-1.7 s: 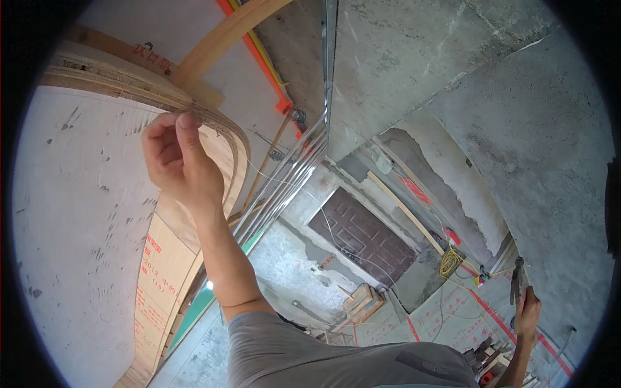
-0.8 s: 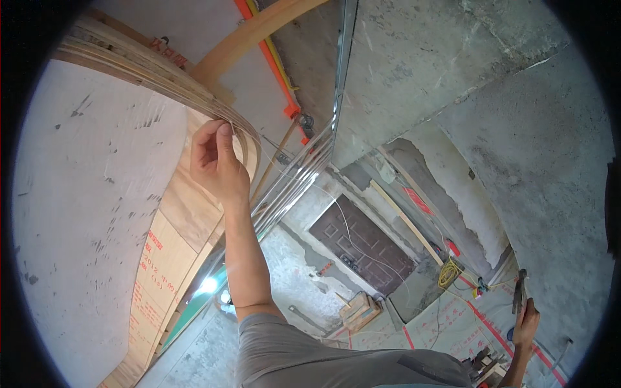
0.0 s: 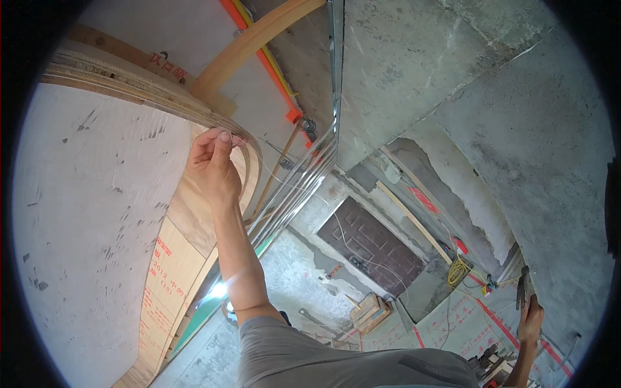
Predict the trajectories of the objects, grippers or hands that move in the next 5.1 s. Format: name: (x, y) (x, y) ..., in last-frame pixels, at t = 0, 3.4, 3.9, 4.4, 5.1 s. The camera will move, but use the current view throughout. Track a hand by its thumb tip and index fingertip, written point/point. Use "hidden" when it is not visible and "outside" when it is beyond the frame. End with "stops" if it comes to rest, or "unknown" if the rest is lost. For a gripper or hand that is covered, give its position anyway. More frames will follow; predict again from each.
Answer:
claw hammer with wooden handle: (526, 296) (547, 265) hidden hidden (265, 106)
thin white string: (315, 194) hidden hidden hidden (264, 220)

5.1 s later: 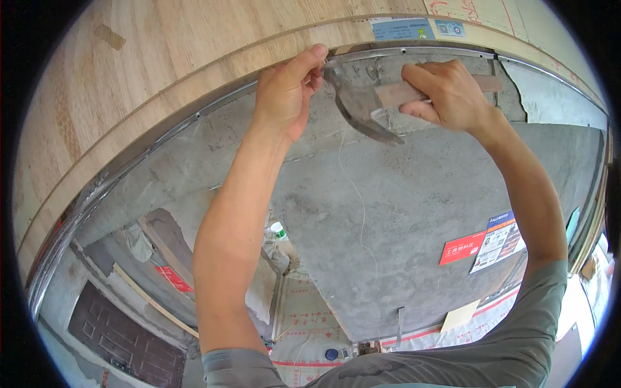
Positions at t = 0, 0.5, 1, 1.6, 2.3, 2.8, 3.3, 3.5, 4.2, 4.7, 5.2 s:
claw hammer with wooden handle: (403, 94) (413, 111) (384, 196) (386, 262) (337, 314) (350, 318) (385, 332) (394, 335) (405, 324) (423, 314) (491, 310)
thin white string: (343, 170) (337, 175) (367, 185) stops
left hand: (323, 49)/(316, 56) (322, 50)/(326, 50) (381, 202)/(389, 192) (371, 248)/(376, 248) (319, 303)/(323, 304) (333, 307)/(338, 309) (360, 320)/(364, 320) (372, 322)/(376, 323) (396, 318)/(400, 315) (416, 310)/(425, 305) (410, 348)/(411, 344)
right hand: (401, 113)/(416, 82) (414, 130)/(426, 102) (394, 202)/(405, 190) (446, 134)/(454, 123) (440, 45)/(444, 38) (465, 60)/(467, 52) (450, 62)/(423, 12) (496, 113)/(486, 73) (437, 332)/(444, 320) (429, 330)/(438, 329) (480, 312)/(485, 317)

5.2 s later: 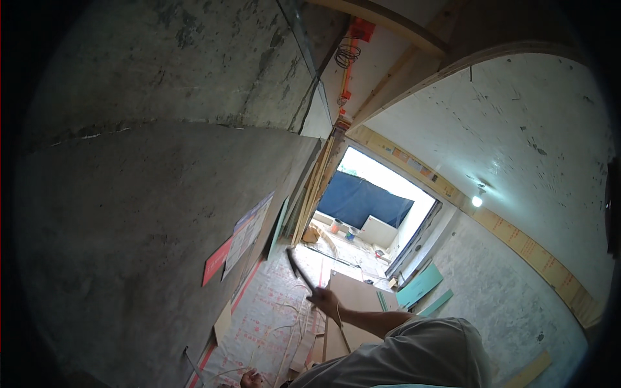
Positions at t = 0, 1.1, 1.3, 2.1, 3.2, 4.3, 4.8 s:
claw hammer with wooden handle: (314, 292) (386, 115) (368, 116) (367, 117) (313, 229) (280, 252) (279, 255)
thin white string: (388, 199) (388, 199) (388, 199) (388, 199) (420, 176) (414, 160) (394, 188)
left hand: (256, 373)/(251, 370) (241, 372)/(238, 369) (237, 371)/(234, 368) (229, 378)/(225, 375) (452, 69)/(431, 64) (444, 43)/(429, 36) (443, 41)/(427, 31)
right hand: (306, 300)/(313, 300) (365, 110)/(371, 112) (356, 118)/(363, 119) (351, 116)/(357, 119) (313, 243)/(316, 240) (285, 265)/(286, 260) (283, 269)/(287, 263)

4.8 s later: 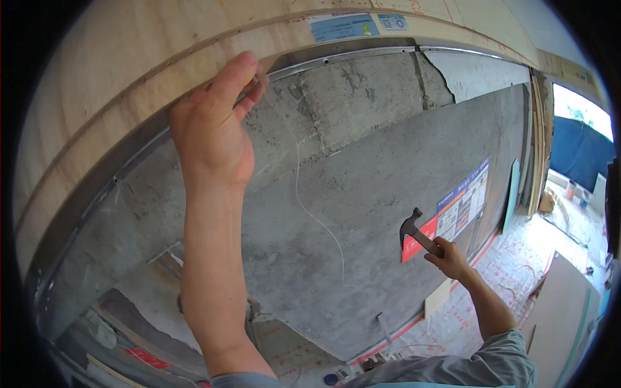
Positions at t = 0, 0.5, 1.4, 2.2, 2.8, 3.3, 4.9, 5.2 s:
claw hammer with wooden handle: (427, 243) (456, 232) (559, 179) (370, 68) (379, 21) (449, 28) (470, 64) (482, 45)
thin white string: (300, 202) (300, 202) (300, 202) (286, 220) (296, 223) (367, 186) (315, 216) (315, 216)
left hand: (239, 59)/(243, 59) (257, 90)/(225, 61) (244, 100)/(231, 87) (242, 101)/(227, 84) (249, 101)/(231, 77) (241, 101)/(227, 89) (240, 103)/(226, 87) (238, 100)/(222, 83)
right hand: (428, 258)/(436, 252) (476, 283)/(483, 282) (557, 156)/(552, 157) (319, 12)/(325, 34) (343, 1)/(347, 10) (397, 27)/outside (437, 35)/(451, 34) (454, 21)/(462, 14)

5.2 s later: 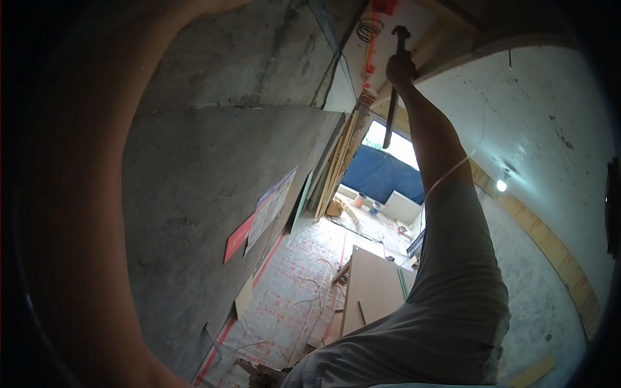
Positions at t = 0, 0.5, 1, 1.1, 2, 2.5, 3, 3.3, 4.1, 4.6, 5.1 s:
claw hammer with wooden handle: (395, 83) (392, 84) (395, 79) (396, 80) (386, 116) (342, 199) (340, 173) (385, 156) (388, 149) (388, 160) (342, 166)
left hand: outside outside outside outside outside outside (549, 60)/outside unknown
right hand: (390, 59)/(400, 59) (389, 59)/(397, 59) (392, 54)/(400, 57) (393, 55)/(401, 58) (372, 86)/(373, 92) (344, 182)/(331, 198) (350, 187)/(334, 208) (396, 136)/(378, 163) (400, 118)/(381, 145) (400, 120)/(380, 139) (357, 154)/(334, 185)

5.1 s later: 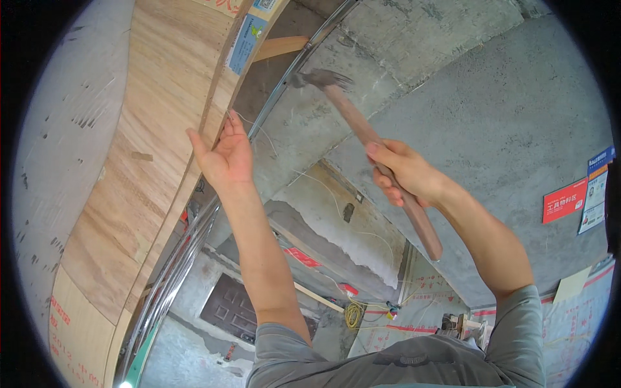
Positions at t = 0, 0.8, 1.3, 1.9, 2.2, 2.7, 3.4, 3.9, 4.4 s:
claw hammer with wooden handle: (378, 151) (534, 271) hidden hidden hidden outside hidden hidden hidden
left hand: (186, 131)/(203, 113) (244, 106)/(250, 77) (308, 93)/(286, 91) (324, 92)/(296, 85) (326, 88)/(302, 81) stops
right hand: (369, 145)/(376, 164) (532, 288)/(536, 293) unknown

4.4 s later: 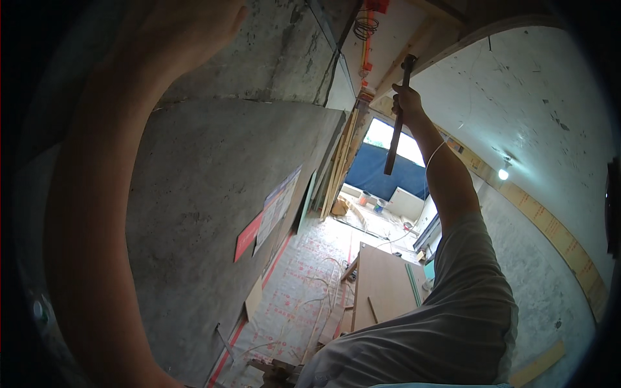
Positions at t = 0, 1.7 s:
claw hammer with wooden handle: (401, 109) (348, 254)
right hand: (392, 83)/(397, 89) (331, 249)/(337, 250)

